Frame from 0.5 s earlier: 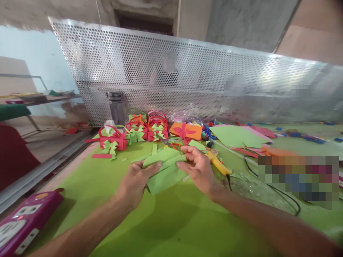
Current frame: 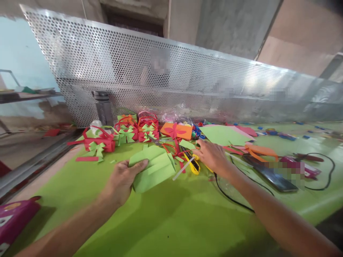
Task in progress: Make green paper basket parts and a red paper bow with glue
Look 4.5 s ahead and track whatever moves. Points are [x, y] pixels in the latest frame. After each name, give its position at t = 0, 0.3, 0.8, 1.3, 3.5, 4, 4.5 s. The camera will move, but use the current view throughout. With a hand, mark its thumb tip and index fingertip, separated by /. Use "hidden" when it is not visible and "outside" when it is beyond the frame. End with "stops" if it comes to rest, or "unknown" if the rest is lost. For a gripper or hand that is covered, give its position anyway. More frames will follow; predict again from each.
folded green paper basket: [154, 168] [153, 168] [142, 165] [130, 173] [143, 182] stops
yellow hot glue gun: [199, 153] [199, 158] [215, 131] [175, 153] [174, 183] [173, 183] [172, 185]
left hand: [150, 162]/[146, 162] [148, 161]/[144, 160] [139, 157]/[136, 155] [130, 167]/[126, 166] [148, 168]/[150, 169] stops
right hand: [194, 153]/[195, 147] [203, 164]/[202, 153] [208, 139]/[209, 136] [171, 173]/[169, 165] [167, 201]/[175, 198] [168, 200]/[172, 200] [169, 202]/[169, 203]

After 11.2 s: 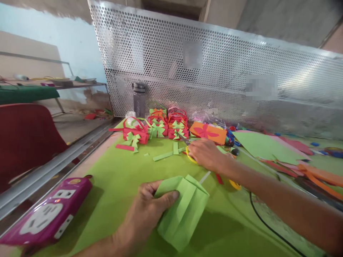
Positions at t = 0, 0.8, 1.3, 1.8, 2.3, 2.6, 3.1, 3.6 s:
folded green paper basket: [183, 210] [173, 187] [179, 193] [181, 199] [189, 226] [187, 224] [183, 214] [183, 214]
long green paper strip: [165, 155] [176, 130] [194, 142] [210, 153] [239, 153] [230, 153] [229, 138] [258, 145]
left hand: [182, 191]/[181, 195] [172, 176]/[170, 177] [177, 186]/[175, 189] [169, 196]/[184, 199] [188, 208]/[182, 205] [187, 204]/[183, 200] [186, 195]/[183, 195] [186, 195]/[183, 193]
right hand: [191, 152]/[192, 154] [180, 123]/[177, 130] [202, 134]/[195, 143] [193, 159]/[191, 157] [189, 195]/[182, 191] [181, 188]/[180, 193] [193, 170]/[196, 164] [192, 171]/[200, 166]

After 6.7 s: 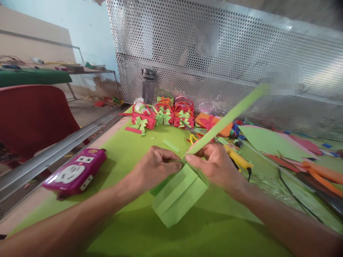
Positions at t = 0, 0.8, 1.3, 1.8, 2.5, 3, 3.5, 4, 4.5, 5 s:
folded green paper basket: [178, 193] [180, 191] [179, 193] [177, 196] [177, 198] [177, 196] [178, 195] [175, 193] [182, 155] [188, 142]
long green paper strip: [228, 119] [220, 118] [216, 117] [216, 118] [212, 122] [212, 121] [213, 118] [212, 122] [251, 111] [254, 119]
left hand: [184, 165]/[183, 173] [183, 164]/[182, 174] [184, 164]/[182, 172] [184, 166]/[181, 172] [184, 167]/[182, 174] [181, 165]/[182, 172] [184, 165]/[181, 172] [179, 165]/[181, 173] [176, 153]/[173, 136] [170, 147]/[166, 141]

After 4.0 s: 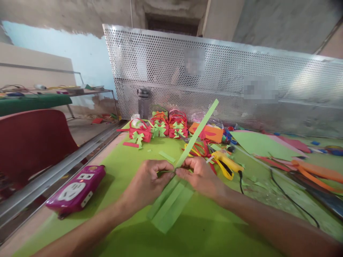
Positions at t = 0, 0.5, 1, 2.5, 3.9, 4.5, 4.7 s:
folded green paper basket: [171, 201] [175, 164] [179, 152] [159, 126] [167, 153] [169, 154] [170, 155]
yellow hot glue gun: [226, 161] [226, 161] [226, 161] [221, 156] [194, 170] [190, 172] [190, 173]
long green paper strip: [198, 132] [226, 122] [230, 128] [192, 124] [186, 140] stops
left hand: [173, 173]/[175, 181] [169, 162]/[166, 147] [164, 157]/[161, 153] [156, 129]/[158, 125] [166, 144]/[169, 143] [169, 147]/[173, 145] [171, 148]/[175, 147]
right hand: [175, 171]/[173, 173] [190, 145]/[190, 149] [198, 138]/[198, 145] [221, 161]/[222, 151] [197, 172]/[189, 169] [200, 179]/[193, 179] [202, 180]/[193, 179]

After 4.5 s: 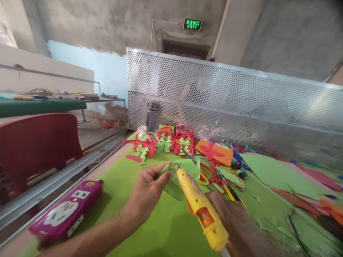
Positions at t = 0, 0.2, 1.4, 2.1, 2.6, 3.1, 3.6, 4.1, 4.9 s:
left hand: [177, 172]/[182, 168] [179, 173]/[183, 170] [179, 174]/[182, 174] [179, 174]/[181, 176] [180, 174]/[182, 177] [180, 174]/[182, 176] stops

